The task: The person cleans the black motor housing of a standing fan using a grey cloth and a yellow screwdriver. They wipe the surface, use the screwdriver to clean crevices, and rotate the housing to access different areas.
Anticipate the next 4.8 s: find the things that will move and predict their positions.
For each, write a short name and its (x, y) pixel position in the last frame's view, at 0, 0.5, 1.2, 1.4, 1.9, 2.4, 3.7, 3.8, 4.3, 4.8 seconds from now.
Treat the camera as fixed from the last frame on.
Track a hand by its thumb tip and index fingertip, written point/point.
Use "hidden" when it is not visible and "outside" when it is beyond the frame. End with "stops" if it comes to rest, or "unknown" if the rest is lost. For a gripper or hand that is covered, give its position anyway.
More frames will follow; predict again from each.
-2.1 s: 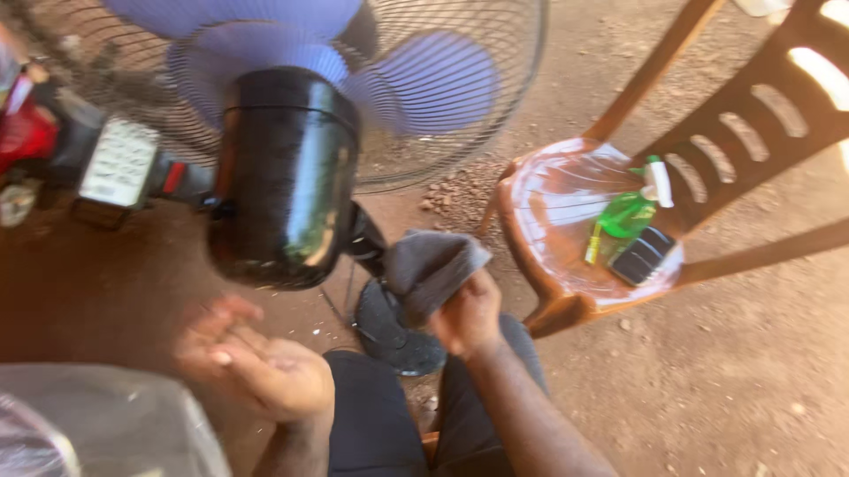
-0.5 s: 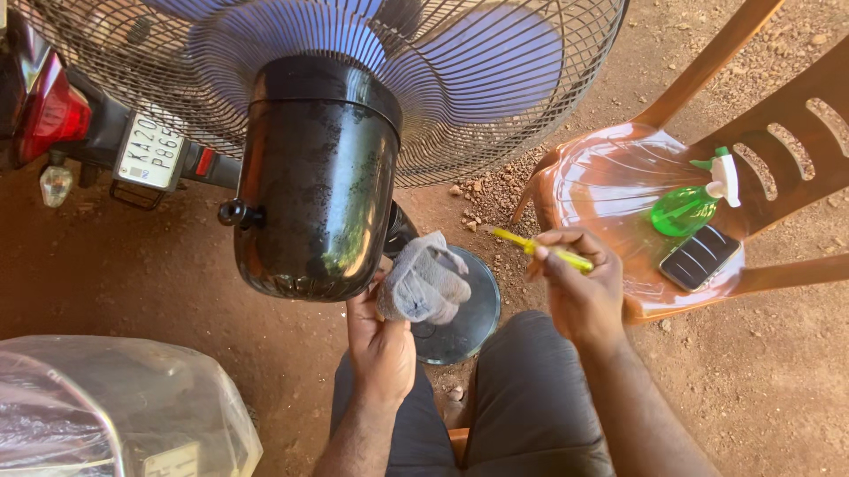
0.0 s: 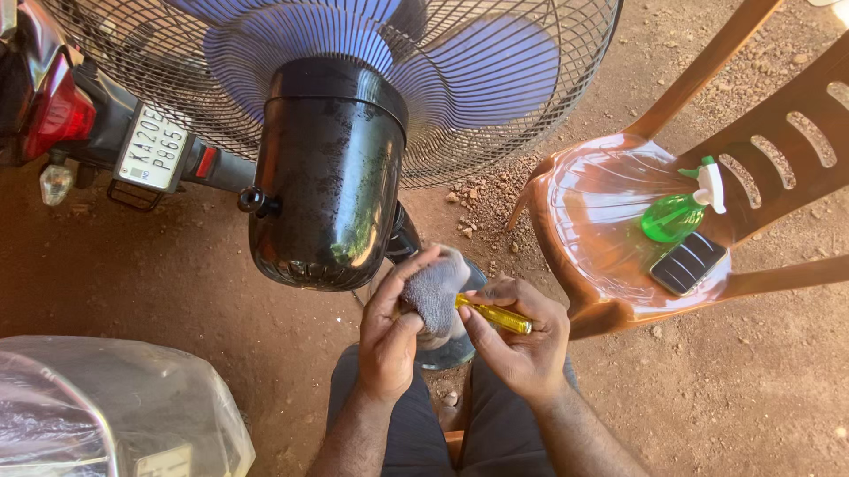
grey cloth: (435, 291) (426, 283) (406, 247) (410, 236) (411, 231) (413, 237) (417, 248) (420, 244) (416, 242) (408, 246)
yellow screwdriver: (491, 313) (475, 305) (412, 276) (409, 273) (407, 271) (411, 277) (419, 284) (421, 278) (427, 273) (415, 277)
left hand: (420, 322)/(429, 254) (379, 280)/(402, 258) (370, 265)/(372, 254) (370, 256)/(369, 242) (394, 247)/(376, 221) (388, 252)/(385, 233) (366, 213)/(371, 191) (364, 228)/(370, 207) (369, 253)/(377, 236) (375, 253)/(380, 240)
right hand: (469, 316)/(475, 304) (459, 295)/(473, 287) (404, 271)/(419, 264) (397, 265)/(417, 260) (394, 261)/(413, 260) (399, 265)/(418, 266) (406, 272)/(424, 281) (408, 267)/(426, 273) (411, 256)/(428, 264) (402, 269)/(420, 275)

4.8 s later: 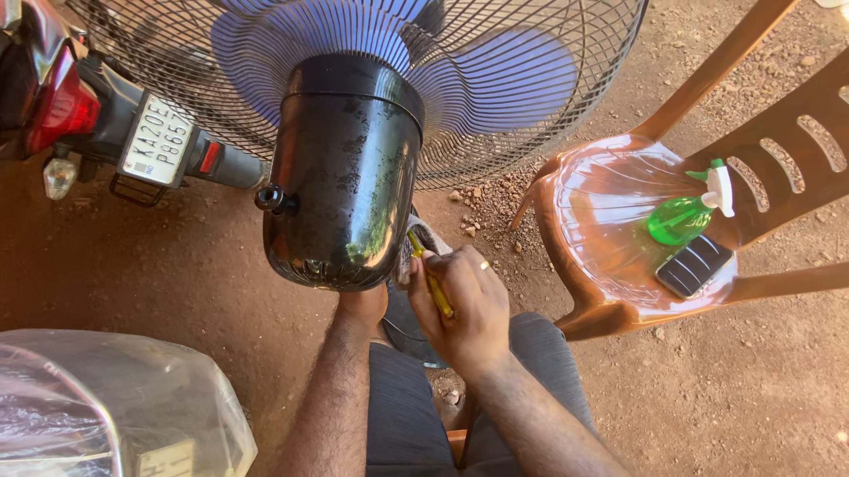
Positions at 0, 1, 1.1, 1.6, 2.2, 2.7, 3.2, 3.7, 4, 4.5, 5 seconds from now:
grey cloth: (419, 244) (439, 246) (440, 243) (438, 238) (443, 230) (438, 231) (435, 229) (437, 225) (438, 231) (444, 232) (438, 255)
yellow screwdriver: (430, 276) (472, 256) (475, 249) (477, 223) (470, 213) (468, 226) (468, 228) (443, 216) (458, 219) (459, 215) (458, 232)
black standing fan with blue blades: (344, 172) (330, 175) (329, 174) (315, 180) (314, 183) (309, 183) (311, 182) (314, 185) (313, 193) (315, 191) (312, 185)
left hand: (382, 251)/(387, 237) (394, 229)/(391, 211) (394, 229)/(386, 206) (389, 229)/(374, 200) (388, 228)/(373, 201) (390, 229)/(374, 199) (387, 231)/(370, 202) (395, 216)/(372, 189) stops
right hand: (413, 267)/(431, 273) (477, 256)/(480, 257) (476, 250)/(478, 246) (475, 231)/(471, 220) (465, 224)/(464, 213) (469, 235)/(468, 226) (457, 234)/(467, 231) (467, 244)/(446, 213) (457, 232)/(453, 213) (459, 226)/(453, 208) (464, 244)/(454, 225)

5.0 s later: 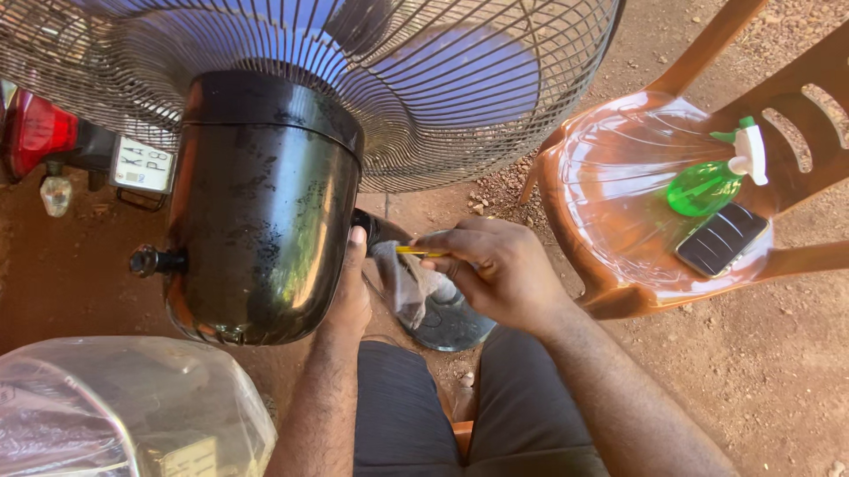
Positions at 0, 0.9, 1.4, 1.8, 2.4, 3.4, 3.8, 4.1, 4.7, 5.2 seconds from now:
grey cloth: (405, 281) (404, 243) (400, 258) (411, 264) (392, 281) (368, 304) (389, 292) (387, 287) (368, 297) (384, 289)
yellow screwdriver: (426, 252) (428, 255) (425, 240) (433, 264) (427, 276) (393, 298) (432, 284) (413, 290) (389, 306) (401, 298)
black standing fan with blue blades: (265, 207) (260, 215) (262, 211) (272, 198) (298, 177) (324, 167) (322, 177) (315, 169) stops
left hand: (360, 233)/(343, 205) (355, 236)/(337, 204) (354, 236)/(335, 208) (359, 234)/(346, 213) (339, 263)/(347, 236) (346, 253)/(359, 229) (347, 251)/(360, 220) (366, 250)/(362, 233) (369, 244)/(369, 230) (368, 248)/(374, 239)
right hand: (434, 265)/(421, 245) (417, 265)/(413, 245) (421, 255)/(415, 233) (428, 274)/(425, 251) (412, 281)/(414, 255) (388, 307)/(392, 284) (423, 290)/(428, 263) (407, 295)/(411, 272) (386, 318)/(388, 294) (393, 308)/(394, 281)

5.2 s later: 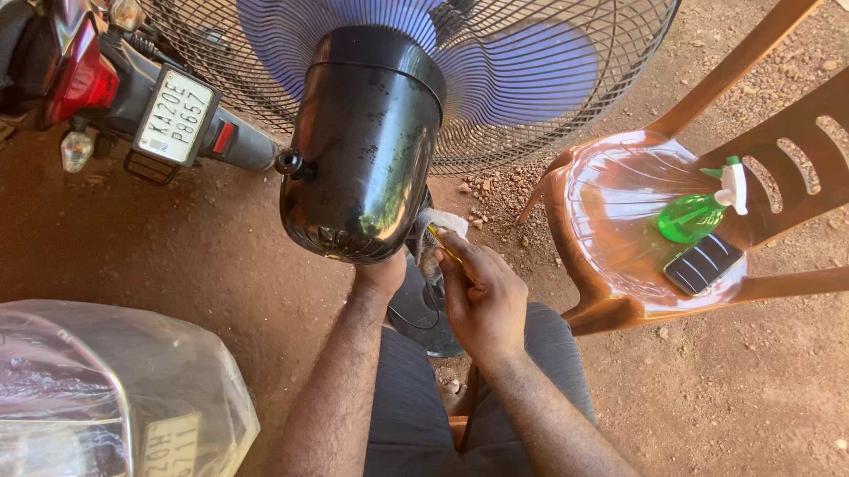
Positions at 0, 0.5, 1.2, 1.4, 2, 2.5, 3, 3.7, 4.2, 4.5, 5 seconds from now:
grey cloth: (435, 238) (430, 240) (432, 238) (428, 233) (435, 232) (423, 253) (435, 257) (439, 239) (437, 249) (437, 230) (431, 249)
yellow screwdriver: (448, 248) (462, 241) (457, 240) (453, 241) (451, 247) (450, 244) (450, 269) (468, 246) (468, 241) (448, 240) (465, 238)
right hand: (441, 255)/(444, 233) (453, 241)/(458, 224) (452, 246)/(455, 228) (446, 246)/(449, 227) (441, 251)/(445, 230) (445, 252)/(449, 235) (441, 269)/(446, 252) (455, 243)/(460, 225) (458, 241)/(461, 222) (441, 248)/(442, 226) (455, 239)/(459, 222)

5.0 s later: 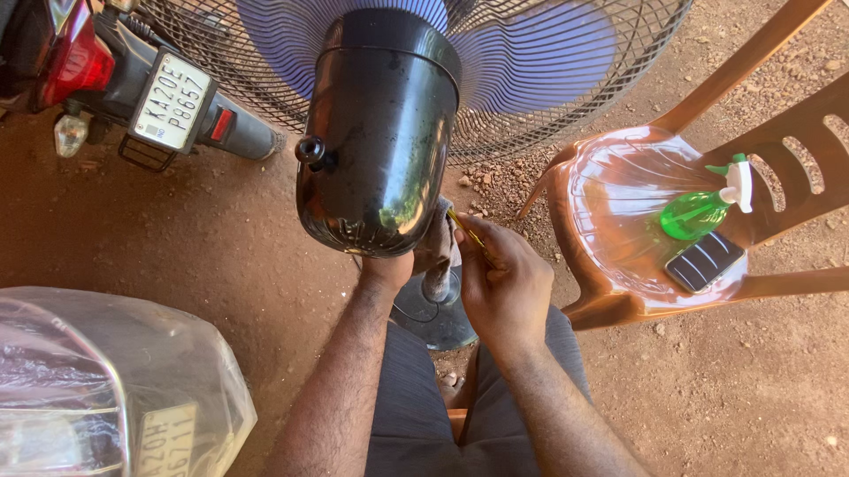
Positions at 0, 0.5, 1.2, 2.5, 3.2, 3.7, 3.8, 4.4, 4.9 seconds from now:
grey cloth: (436, 246) (448, 219) (429, 231) (430, 239) (438, 248) (441, 234) (441, 228) (433, 235) (442, 228)
yellow screwdriver: (471, 236) (436, 237) (438, 248) (442, 245) (475, 252) (456, 241) (445, 250) (455, 240) (441, 249)
right hand: (461, 237)/(465, 220) (430, 254)/(435, 229) (433, 263)/(437, 229) (445, 260)/(445, 230) (469, 259)/(468, 229) (454, 253)/(453, 225) (447, 259)/(441, 230) (454, 248)/(452, 220) (444, 262)/(440, 231)

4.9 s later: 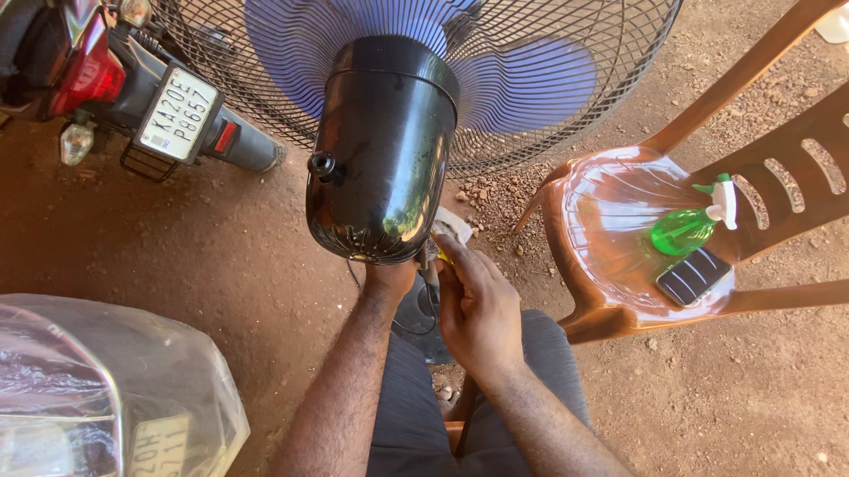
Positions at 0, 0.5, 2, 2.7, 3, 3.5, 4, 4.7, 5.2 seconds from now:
grey cloth: (444, 236) (435, 250) (444, 234) (427, 270) (450, 247) (448, 312) (435, 304) (415, 296) (437, 333)
yellow screwdriver: (443, 256) (449, 255) (436, 251) (449, 272) (438, 270) (492, 311) (470, 319) (443, 317) (454, 314)
left hand: (414, 233)/(412, 219) (412, 233)/(408, 213) (382, 227)/(393, 206) (379, 226)/(409, 209) (381, 224)/(401, 206) (390, 232)/(397, 216) (428, 302)/(427, 294) (399, 277)/(410, 259) (444, 350)/(441, 351)
right hand: (445, 268)/(442, 239) (449, 267)/(447, 238) (433, 272)/(438, 235) (447, 283)/(450, 243) (434, 284)/(438, 247) (482, 313)/(468, 292) (472, 330)/(457, 310) (449, 329)/(443, 328) (457, 319)/(446, 305)

